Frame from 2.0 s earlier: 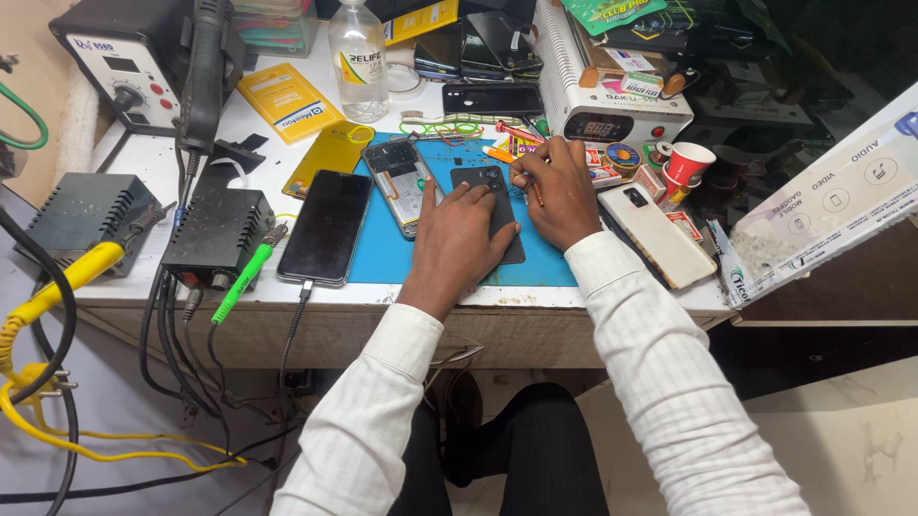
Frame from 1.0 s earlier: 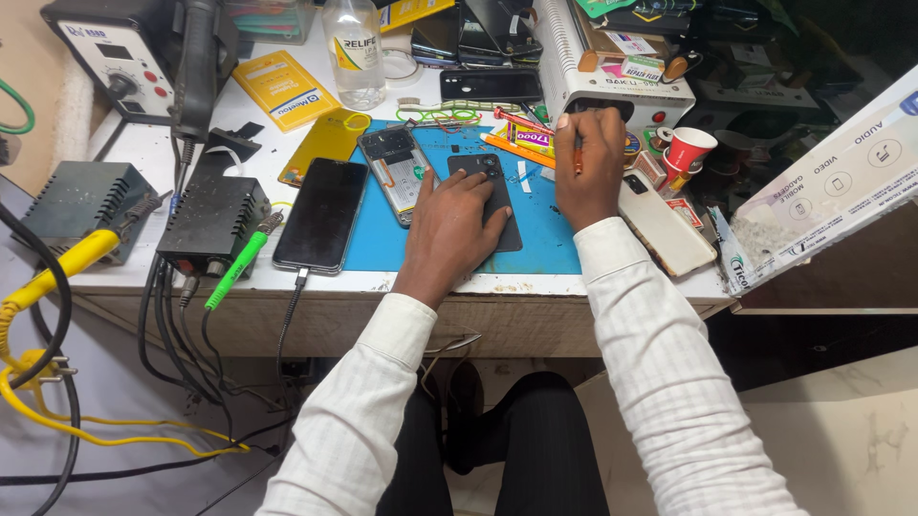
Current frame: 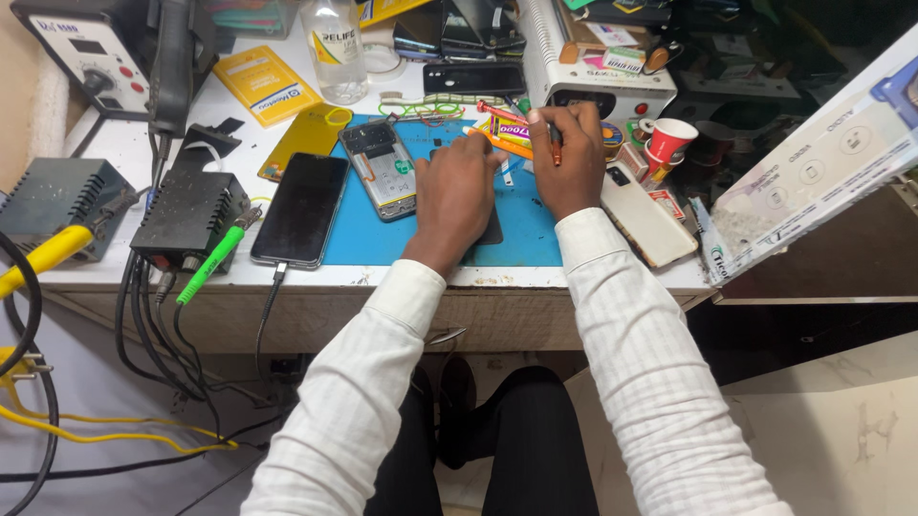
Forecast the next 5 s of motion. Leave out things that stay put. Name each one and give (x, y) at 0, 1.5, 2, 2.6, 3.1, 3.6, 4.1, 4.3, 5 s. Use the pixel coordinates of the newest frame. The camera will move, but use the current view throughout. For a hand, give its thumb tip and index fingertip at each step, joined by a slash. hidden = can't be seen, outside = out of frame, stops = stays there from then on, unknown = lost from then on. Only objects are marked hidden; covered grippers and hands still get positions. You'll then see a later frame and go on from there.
orange-handled craft knife: (555, 145) (539, 157) (505, 173) (537, 147) (558, 92) (524, 135) (546, 127) (522, 156) (539, 198)
left hand: (501, 155)/(483, 155) (503, 216)/(469, 179) (503, 218)/(471, 176) (502, 215)/(467, 180) (502, 217)/(465, 177) outside outside (590, 379)/(572, 363) (499, 275)/(479, 238)
right hand: (533, 116)/(536, 118) (520, 131)/(522, 136) (483, 170)/(491, 164) (521, 121)/(522, 121) (529, 78)/(540, 78) (518, 124)/(526, 121) (518, 113)/(516, 101) (497, 142)/(498, 136) (514, 196)/(516, 180)

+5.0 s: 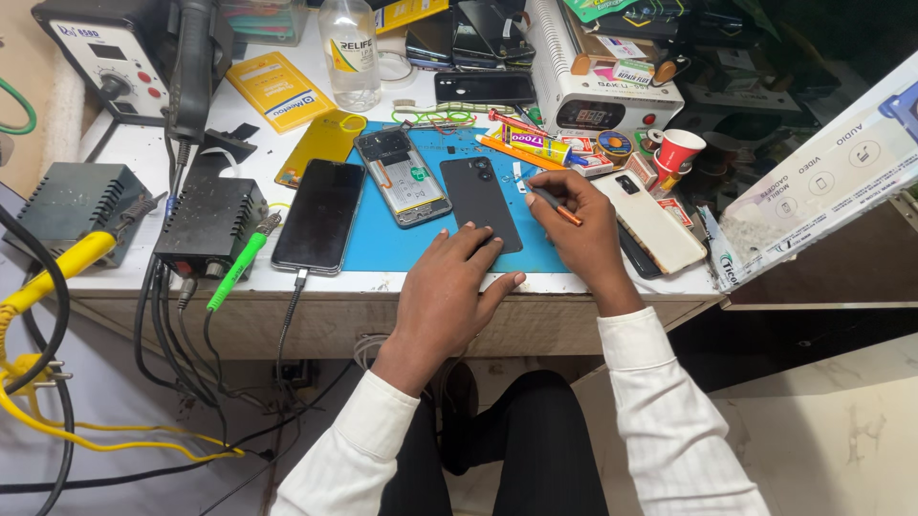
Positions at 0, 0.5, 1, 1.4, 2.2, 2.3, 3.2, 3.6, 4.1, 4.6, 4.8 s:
orange-handled craft knife: (555, 205) (539, 215) (534, 225) (538, 222) (568, 212) (579, 229) (562, 267) stops
left hand: (519, 281)/(498, 244) (519, 281)/(496, 242) (517, 281)/(494, 241) (518, 281)/(495, 240) (517, 283)/(494, 241) (515, 280)/(493, 240) (503, 250)/(498, 243) stops
right hand: (530, 202)/(532, 186) (516, 218)/(518, 202) (525, 222)/(514, 211) (535, 223)/(519, 210) (541, 202)/(532, 182) (553, 201)/(532, 187) (540, 256)/(545, 258) (536, 255)/(543, 257) (537, 258)/(543, 261) (534, 254)/(540, 256) (537, 250)/(543, 252)

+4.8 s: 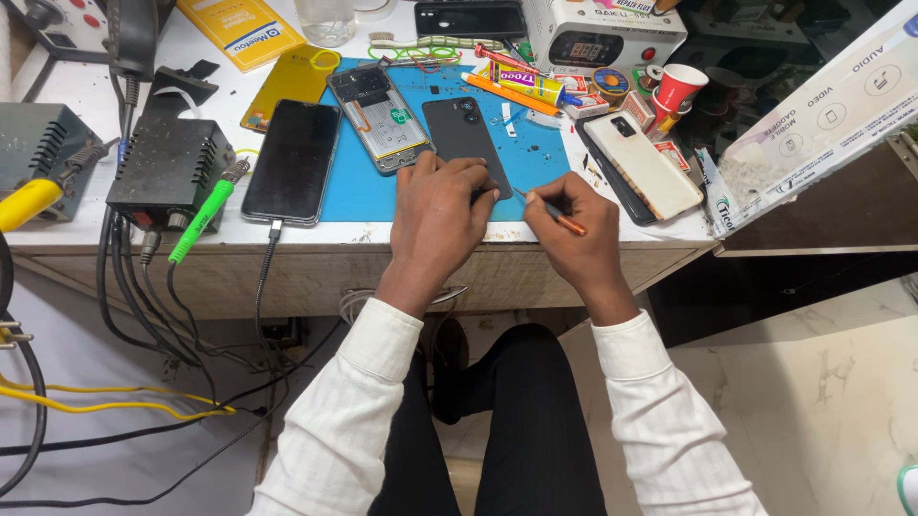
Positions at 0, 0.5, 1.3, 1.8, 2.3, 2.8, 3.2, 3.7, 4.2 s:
orange-handled craft knife: (554, 214) (552, 217) (550, 216) (550, 199) (547, 188) (545, 177) (550, 166) (586, 140) (541, 194)
right hand: (531, 197)/(537, 200) (526, 203)/(532, 206) (526, 202)/(533, 204) (522, 190)/(521, 180) (517, 192)/(525, 181) (526, 186)/(527, 177) (533, 177)/(532, 170) (547, 126)/(561, 140) (515, 186)/(518, 174)

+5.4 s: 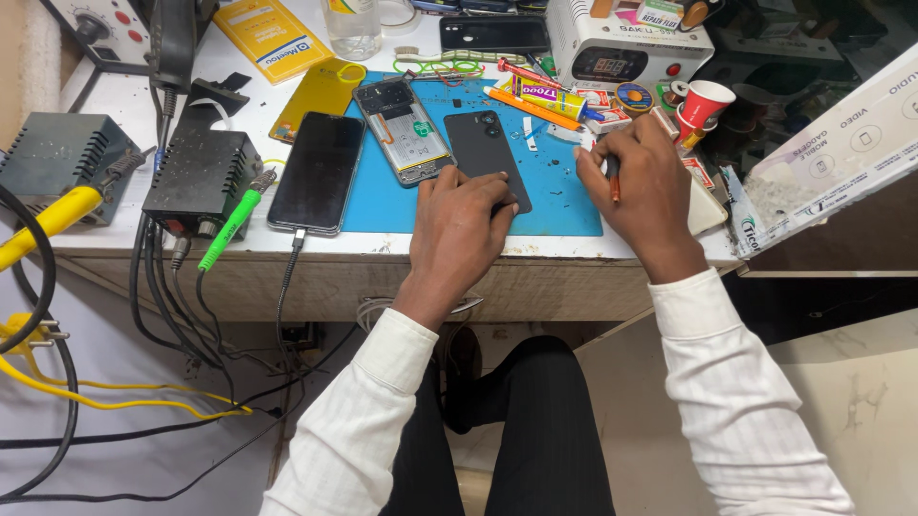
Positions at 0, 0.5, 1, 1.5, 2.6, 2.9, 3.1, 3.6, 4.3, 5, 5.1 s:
orange-handled craft knife: (612, 178) (575, 209) (569, 211) (568, 209) (566, 204) (564, 200) (562, 199) (555, 187) (588, 153) (539, 191) (551, 185)
right hand: (581, 155)/(601, 161) (547, 192)/(553, 193) (547, 199)/(552, 203) (544, 197)/(551, 203) (543, 192)/(548, 197) (536, 187)/(545, 196) (535, 182)/(545, 192) (525, 190)/(530, 179) (559, 143)/(572, 152) (521, 184)/(524, 167) (517, 186)/(526, 165)

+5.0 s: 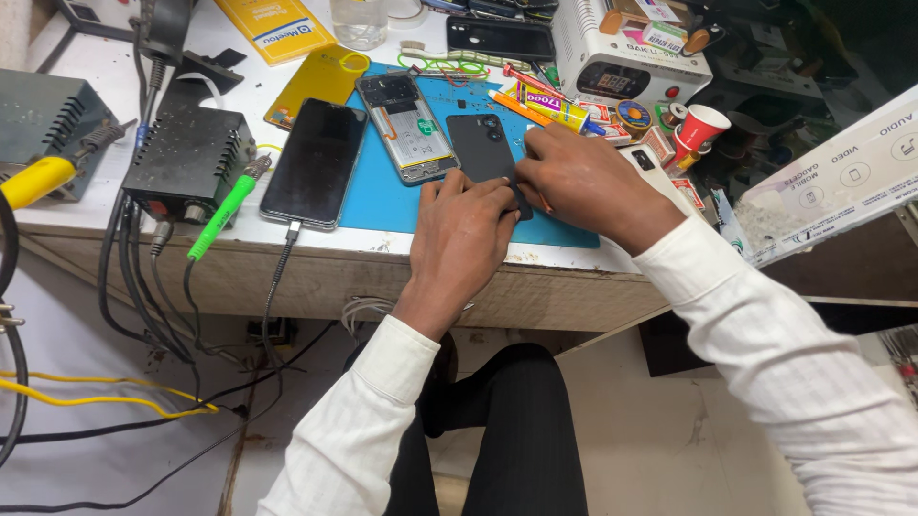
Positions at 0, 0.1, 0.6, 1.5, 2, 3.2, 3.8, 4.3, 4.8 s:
orange-handled craft knife: (542, 202) (555, 197) (605, 176) (596, 219) (599, 230) (626, 218) (608, 227) (532, 252) (521, 249)
black phone back cover: (488, 168) (488, 168) (495, 171) (504, 168) (527, 183) (517, 181) (523, 189) (518, 186) (503, 184)
left hand: (515, 218)/(510, 209) (514, 216)/(510, 205) (517, 218)/(512, 214) (485, 213)/(504, 186) (538, 207)/(524, 196) (489, 185)/(484, 160) (454, 199)/(449, 198) (485, 278)/(463, 209) (480, 275)/(458, 206)
right hand: (525, 194)/(530, 178) (521, 196)/(531, 175) (581, 171)/(588, 166) (575, 210)/(578, 187) (585, 227)/(580, 209) (623, 206)/(610, 196) (591, 217)/(588, 204) (507, 244)/(515, 243) (495, 240)/(501, 241)

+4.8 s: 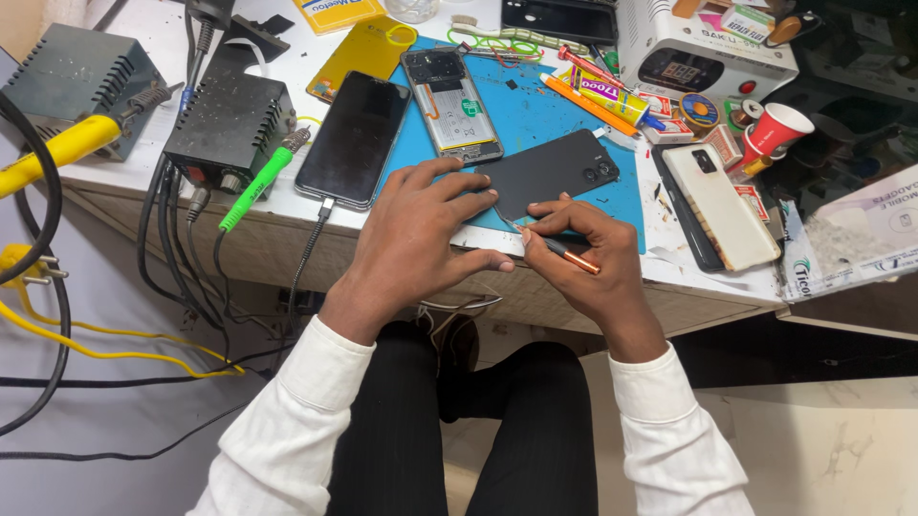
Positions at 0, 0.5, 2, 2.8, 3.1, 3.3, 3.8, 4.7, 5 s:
orange-handled craft knife: (555, 248) (542, 241) (546, 248) (582, 245) (550, 231) stops
left hand: (508, 272)/(491, 196) (507, 272)/(490, 199) (483, 222)/(502, 207) (491, 213)/(496, 219) (485, 203)/(494, 200) (473, 184)/(479, 184) (448, 147)/(454, 154) (485, 207)/(488, 189) (478, 193)/(481, 192)
right hand: (527, 236)/(534, 237) (521, 232)/(527, 220) (521, 237)/(531, 233) (557, 222)/(563, 224) (525, 217)/(520, 202) (525, 215)/(521, 207) (504, 222)/(522, 220) stops

